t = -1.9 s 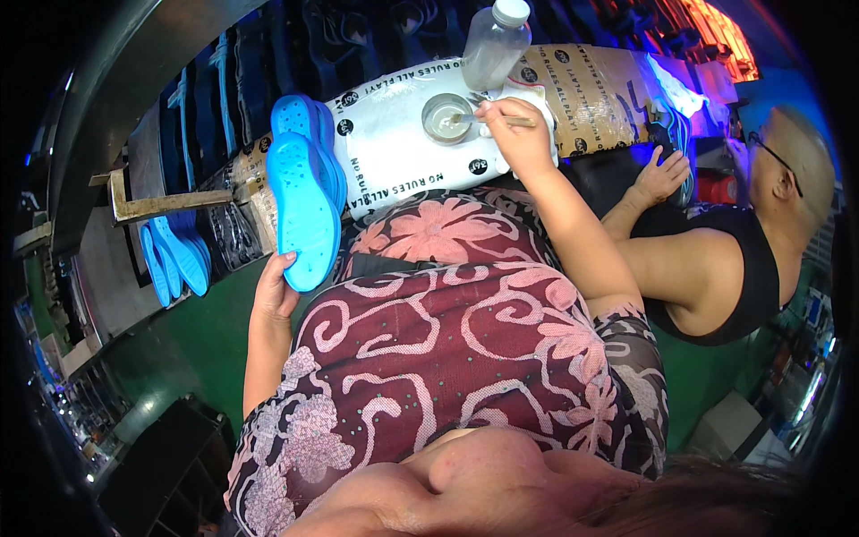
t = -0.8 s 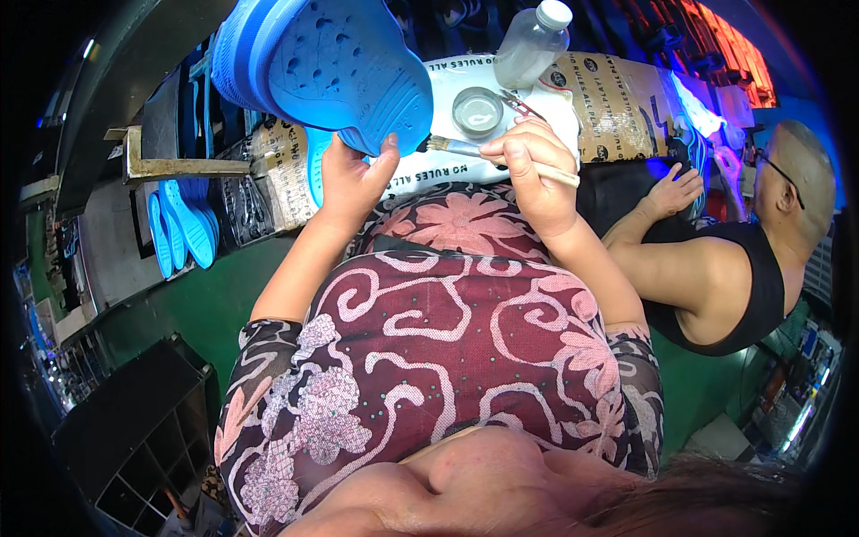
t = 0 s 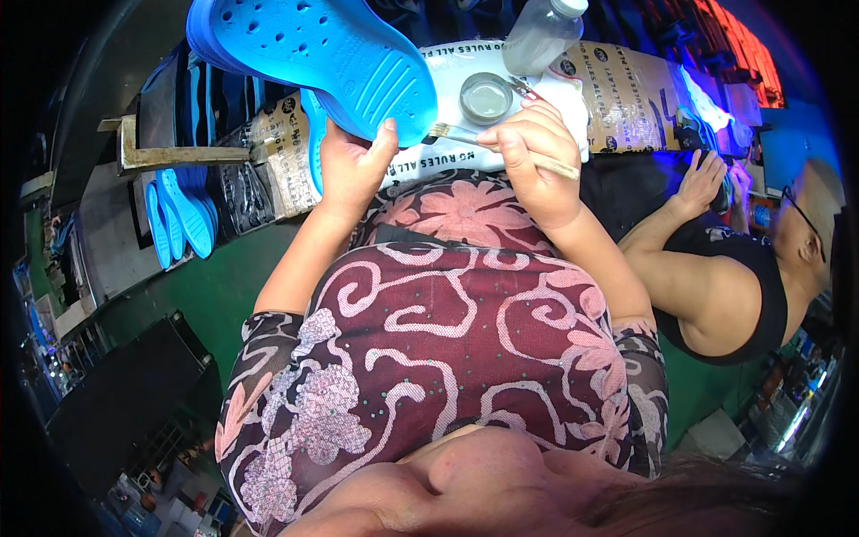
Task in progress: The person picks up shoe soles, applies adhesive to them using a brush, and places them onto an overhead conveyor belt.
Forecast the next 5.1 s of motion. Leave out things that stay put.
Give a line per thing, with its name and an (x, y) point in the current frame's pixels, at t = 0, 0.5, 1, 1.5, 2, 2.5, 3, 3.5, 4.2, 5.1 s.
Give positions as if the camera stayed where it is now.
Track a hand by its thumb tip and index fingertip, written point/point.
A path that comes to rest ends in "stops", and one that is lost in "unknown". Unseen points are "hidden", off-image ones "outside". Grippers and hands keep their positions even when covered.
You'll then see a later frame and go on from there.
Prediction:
wooden-handled glue brush: (505, 148) (503, 151) (502, 151) (497, 154) (497, 153) (533, 153) (562, 155) (561, 158) (530, 140) (527, 151)
stack of blue shoe soles: (326, 64) (322, 61) (314, 66) (306, 85) (310, 95) (308, 69) (290, 45) hidden hidden hidden
stack of blue shoe soles: (191, 212) (191, 212) (191, 212) (191, 212) (191, 212) (191, 212) (191, 212) (191, 212) (172, 218) (214, 228)
left hand: (391, 121)/(372, 97) (385, 115)/(367, 92) (397, 123)/(373, 93) (401, 128)/(387, 107) (408, 130)/(392, 105) (388, 118)/(366, 92) (366, 109)/(336, 73) unknown
right hand: (502, 133)/(498, 142) (498, 140)/(494, 148) (491, 138)/(493, 145) (486, 139)/(491, 147) (485, 141)/(490, 148) (533, 132)/(525, 143) (556, 134)/(540, 146) (571, 141)/(550, 149) (541, 125)/(517, 132) (540, 132)/(521, 145)

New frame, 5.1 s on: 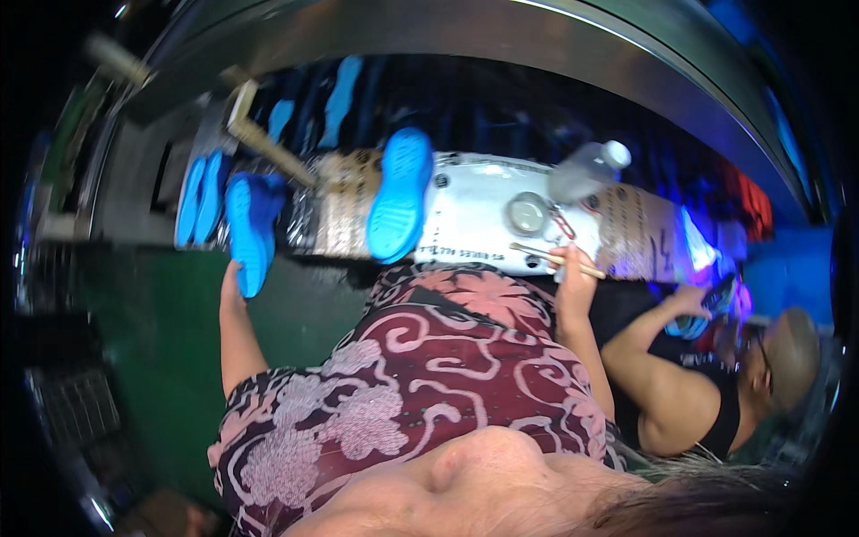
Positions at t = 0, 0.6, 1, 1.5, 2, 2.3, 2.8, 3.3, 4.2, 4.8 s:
wooden-handled glue brush: (557, 259) (554, 255) (556, 261) (563, 252) (541, 256) (543, 260) (545, 257) (540, 259) (582, 273) (573, 273)
stack of blue shoe soles: (251, 231) (336, 213) (341, 193) (376, 174) (464, 144) (456, 145) (456, 154) (451, 158) (456, 91) (798, 129)
left hand: (238, 260)/(245, 258) (316, 246)/(313, 233) (313, 215)/(306, 216) (385, 219)/(382, 201) (458, 216)/(448, 183) (455, 218)/(445, 187) (455, 224)/(449, 196) (457, 223)/(453, 204) (447, 190)/(434, 141) (754, 52)/(746, 59)
right hand: (571, 246)/(553, 253) (571, 242)/(553, 249) (571, 245)/(554, 252) (578, 236)/(557, 245) (540, 242)/(534, 252) (540, 245)/(537, 254) (542, 242)/(537, 252) (539, 246)/(532, 254) (583, 252)/(564, 259) (589, 262)/(567, 265)

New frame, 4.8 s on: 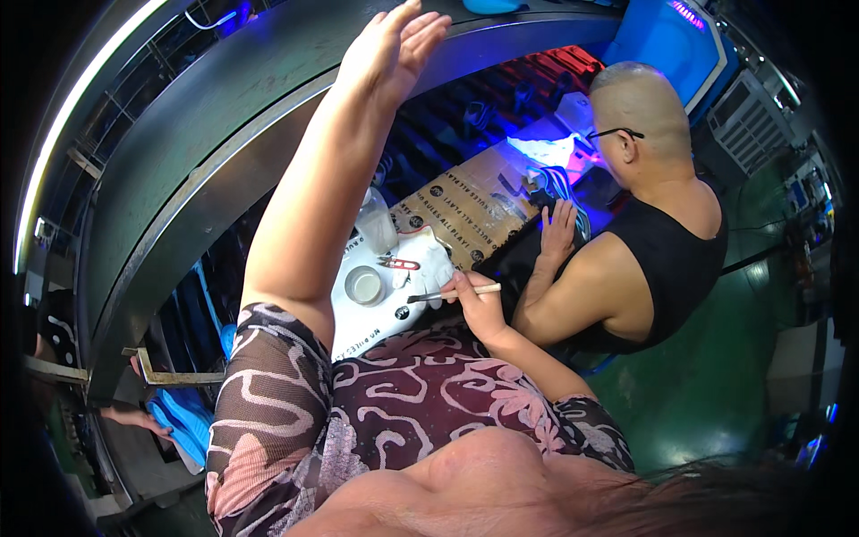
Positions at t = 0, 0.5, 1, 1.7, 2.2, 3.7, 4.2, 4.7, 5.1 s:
wooden-handled glue brush: (454, 293) (436, 295) (438, 270) (410, 267) (409, 287) (389, 320) (391, 315) (391, 320) (413, 297)
stack of blue shoe soles: (283, 325) (283, 325) (283, 325) (275, 328) (257, 297) (268, 305) (269, 307) stops
left hand: (403, 6)/(417, 13) (256, 338)/(241, 321) (278, 377)/(264, 369) (283, 366)/(290, 359) (317, 329)/(300, 315) (333, 331)/(311, 315) (338, 332)/(318, 320) (339, 333)/(319, 321) (327, 335)/(304, 320)
right hand: (456, 275)/(446, 291) (434, 277)/(425, 292) (434, 252)/(426, 268) (398, 264)/(399, 268) (417, 266)/(404, 284) (380, 314)/(384, 319) (379, 312)/(387, 314) (380, 319)/(386, 318) (407, 292)/(407, 296)

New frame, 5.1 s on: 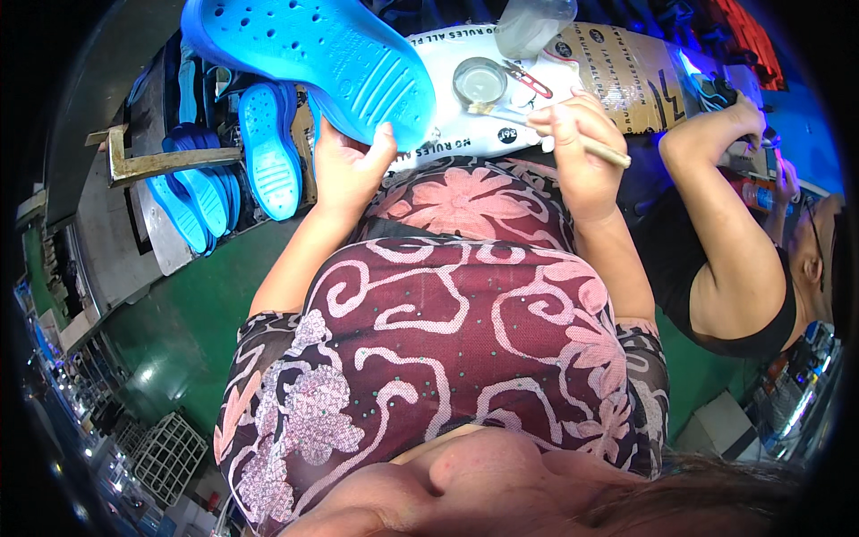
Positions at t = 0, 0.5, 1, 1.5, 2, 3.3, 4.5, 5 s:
wooden-handled glue brush: (548, 130) (556, 119) (553, 118) (550, 117) (549, 121) (550, 114) (539, 120) (534, 117)
stack of blue shoe soles: (322, 60) (373, 88) (369, 84) (278, 86) (398, 114) (373, 81) hidden hidden
stack of blue shoe soles: (270, 150) (270, 150) (270, 150) (270, 150) (270, 150) (270, 150) (270, 150) (249, 163)
left hand: (393, 123)/(364, 93) (379, 119)/(383, 115) (367, 110)/(380, 108) (345, 110)/(337, 100) (399, 117)/(399, 93) (372, 121)/(381, 118) (245, 129)/(235, 117) (246, 188)/(238, 188)
right hand: (545, 120)/(538, 123) (580, 102)/(556, 107) (574, 99)/(549, 107) (572, 99)/(548, 107) (566, 102)/(544, 110) (567, 97)/(542, 107) (555, 103)/(533, 113) (550, 96)/(527, 108)

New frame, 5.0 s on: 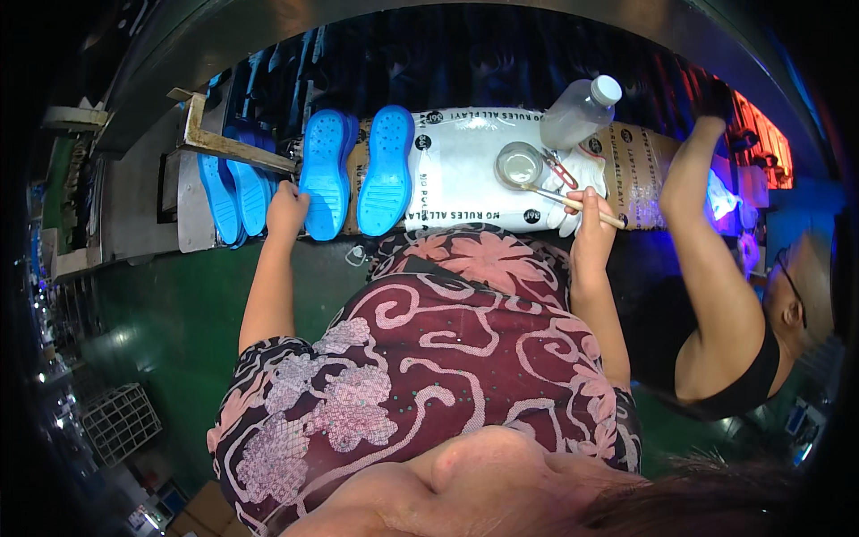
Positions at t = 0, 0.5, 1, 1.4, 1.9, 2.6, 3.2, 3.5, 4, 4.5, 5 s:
wooden-handled glue brush: (574, 204) (580, 202) (542, 223) (544, 225) (545, 223) (538, 219) (536, 217) (558, 220) (587, 227) (584, 229) (558, 211)
stack of blue shoe soles: (326, 175) (359, 149) (439, 116) (440, 122) (436, 126) (432, 128) (439, 133) (434, 125) (516, 140) hidden hidden
left hand: (302, 195)/(293, 192) (368, 184)/(374, 174) (447, 185)/(436, 155) (449, 191)/(444, 168) (450, 194)/(442, 173) (454, 193)/(452, 178) (453, 190)/(445, 162) (447, 186)/(439, 158) (453, 215)/(465, 151) unknown
right hand: (591, 190)/(570, 196) (597, 188)/(576, 192) (545, 209)/(539, 217) (539, 209)/(536, 218) (537, 210)/(536, 217) (535, 205)/(532, 214) (532, 202)/(532, 212) (561, 202)/(552, 211) (594, 210)/(575, 216) (598, 218)/(579, 220) (571, 197)/(550, 203)

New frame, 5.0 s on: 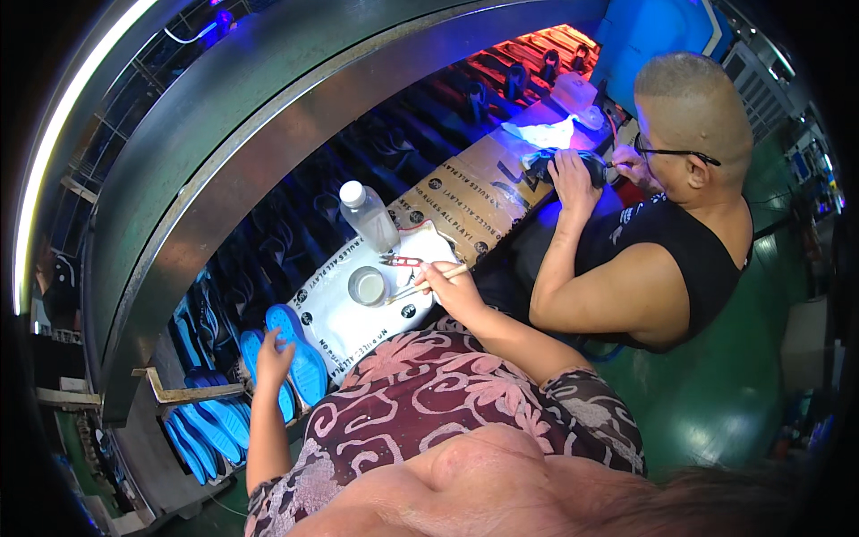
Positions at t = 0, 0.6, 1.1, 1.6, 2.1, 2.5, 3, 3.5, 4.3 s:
wooden-handled glue brush: (427, 283) (433, 285) (401, 295) (383, 320) (387, 318) (383, 325) (389, 321) (417, 294) (423, 290)
stack of blue shoe soles: (298, 353) (296, 351) (253, 318) (262, 312) (264, 315) (261, 318) (261, 325) (208, 303) hidden
left hand: (293, 345)/(279, 328) (299, 371)/(298, 366) (320, 339)/(300, 325) (329, 333)/(308, 318) (331, 336)/(311, 321) (332, 334)/(310, 321) (330, 334)/(317, 320) (282, 340)/(270, 294) (275, 274)/(271, 251)
right hand: (426, 266)/(418, 283) (430, 269)/(423, 286) (396, 276)/(397, 295) (371, 316)/(382, 321) (371, 317)/(383, 317) (368, 326)/(381, 325) (373, 315)/(381, 321) (413, 275)/(410, 292) (420, 272)/(414, 290)

